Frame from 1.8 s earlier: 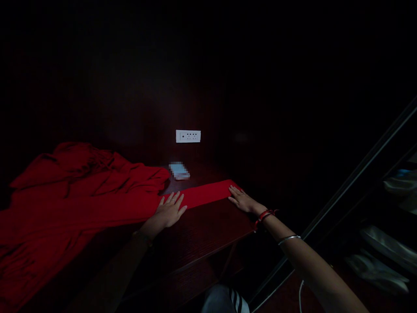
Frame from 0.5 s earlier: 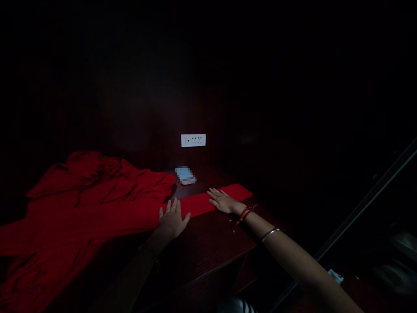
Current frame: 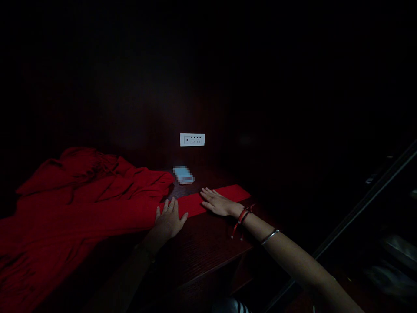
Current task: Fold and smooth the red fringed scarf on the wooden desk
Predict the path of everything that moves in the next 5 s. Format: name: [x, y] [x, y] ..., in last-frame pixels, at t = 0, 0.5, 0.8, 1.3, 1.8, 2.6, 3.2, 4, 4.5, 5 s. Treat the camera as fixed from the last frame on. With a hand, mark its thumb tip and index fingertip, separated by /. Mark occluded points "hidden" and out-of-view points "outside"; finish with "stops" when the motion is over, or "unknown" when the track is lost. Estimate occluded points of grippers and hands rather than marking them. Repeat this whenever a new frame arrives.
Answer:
right hand: [203, 203]/[201, 192] [230, 192]/[231, 186] [193, 206]/[192, 194] [229, 194]/[230, 186] [172, 213]/[173, 200] [179, 211]/[179, 200] [173, 219]/[168, 207] [175, 221]/[168, 219] [177, 223]/[169, 220] [168, 212]/[173, 200]

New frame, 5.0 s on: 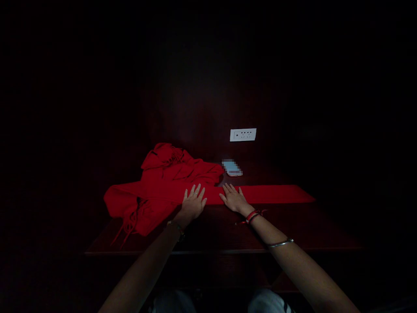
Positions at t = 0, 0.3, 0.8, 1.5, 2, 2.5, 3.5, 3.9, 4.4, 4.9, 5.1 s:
left hand: [206, 199]/[205, 189] [207, 200]/[205, 189] [225, 197]/[220, 188] [199, 193]/[191, 181] [211, 197]/[208, 188] [209, 196]/[208, 187] unknown
right hand: [219, 194]/[222, 186] [221, 193]/[223, 186] [237, 190]/[242, 184] [226, 192]/[227, 182] [259, 195]/[258, 187] [219, 198]/[217, 189] [240, 201]/[238, 190] unknown

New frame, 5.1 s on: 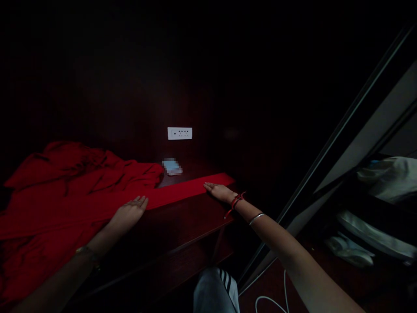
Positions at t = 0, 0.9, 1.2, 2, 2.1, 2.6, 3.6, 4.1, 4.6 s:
red fringed scarf: [117, 205] [122, 205] [126, 199] [123, 204] [122, 203] [122, 202] [118, 205] [124, 204] [128, 210]
left hand: [134, 209]/[147, 202] [158, 204]/[164, 201] [181, 200]/[178, 190] [181, 204]/[181, 192] [183, 203]/[182, 192] [189, 201]/[187, 191] [177, 202]/[176, 192] [167, 202]/[177, 195] [149, 214]/[159, 202]
right hand: [211, 190]/[203, 185] [228, 182]/[225, 182] [229, 177]/[228, 178] [232, 168]/[232, 169] [232, 163]/[234, 161] [209, 168]/[209, 162] [198, 194]/[195, 185] [213, 187]/[206, 183] [200, 194]/[191, 183]

